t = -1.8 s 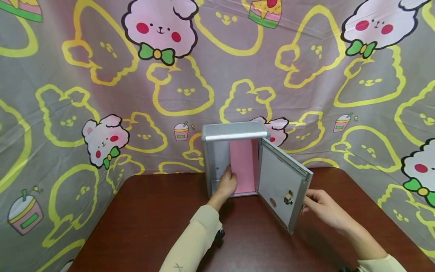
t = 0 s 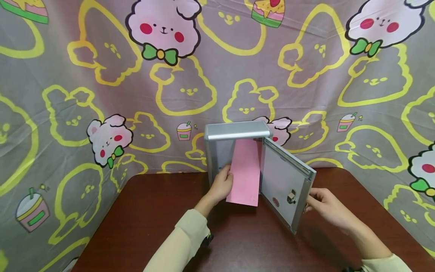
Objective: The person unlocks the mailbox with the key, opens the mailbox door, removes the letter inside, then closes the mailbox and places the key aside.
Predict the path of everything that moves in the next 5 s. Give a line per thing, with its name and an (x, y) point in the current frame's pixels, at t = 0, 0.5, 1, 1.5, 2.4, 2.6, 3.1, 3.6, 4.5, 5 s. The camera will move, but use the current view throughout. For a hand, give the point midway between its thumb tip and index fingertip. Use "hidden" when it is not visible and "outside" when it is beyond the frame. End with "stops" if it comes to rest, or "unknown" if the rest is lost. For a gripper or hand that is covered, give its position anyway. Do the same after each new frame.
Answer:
pink envelope: (245, 172) (245, 174) (242, 181) (242, 190) (237, 215) (236, 223) (241, 228) (245, 233) stops
left hand: (234, 171) (233, 175) (230, 181) (228, 186) (229, 199) (231, 206) (235, 214) (238, 220) stops

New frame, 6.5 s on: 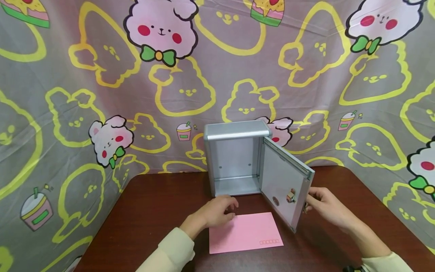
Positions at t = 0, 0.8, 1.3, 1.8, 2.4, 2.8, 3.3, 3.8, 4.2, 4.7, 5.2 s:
silver mailbox door: (285, 182) (284, 183) (283, 183) (283, 183) (284, 182) (284, 182) (284, 182) (280, 184) (276, 185) (268, 185) (262, 184)
bunch of black-headed keys: hidden (305, 206) (303, 206) (304, 206) (304, 205) (304, 205) (304, 204) (299, 207) (293, 209) (281, 209) (271, 210)
left hand: (236, 212) (221, 165) (214, 133) (215, 123) (211, 125) stops
right hand: (297, 196) (296, 194) (295, 195) (296, 195) (296, 195) (296, 195) (295, 195) (289, 198) (286, 201) (277, 207) (266, 207)

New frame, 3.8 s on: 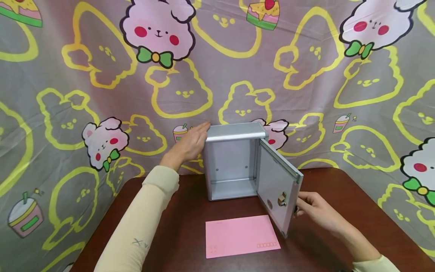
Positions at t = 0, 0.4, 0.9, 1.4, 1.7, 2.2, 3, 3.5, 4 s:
silver mailbox door: (277, 186) (274, 187) (265, 188) (259, 186) (255, 186) (250, 184) (246, 182) (243, 180) (241, 178)
bunch of black-headed keys: (296, 209) (291, 211) (278, 211) (268, 212) (261, 211) (253, 208) (247, 206) (240, 202) (232, 199)
right hand: (287, 200) (283, 204) (274, 209) (263, 209) (256, 208) (248, 207) (241, 205) (234, 202) (228, 198)

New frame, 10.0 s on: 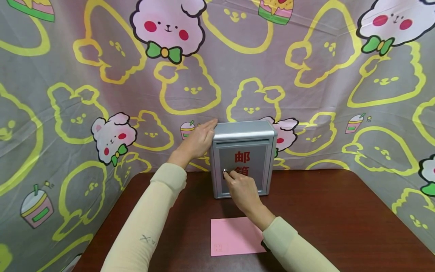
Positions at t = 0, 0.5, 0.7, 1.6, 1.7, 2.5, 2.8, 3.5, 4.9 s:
bunch of black-headed keys: (228, 175) (228, 175) (228, 175) (230, 180) (230, 180) (240, 188) (249, 193) (278, 211) (285, 226)
right hand: (226, 177) (226, 178) (227, 179) (228, 182) (229, 182) (240, 191) (249, 195) (276, 213) (286, 215)

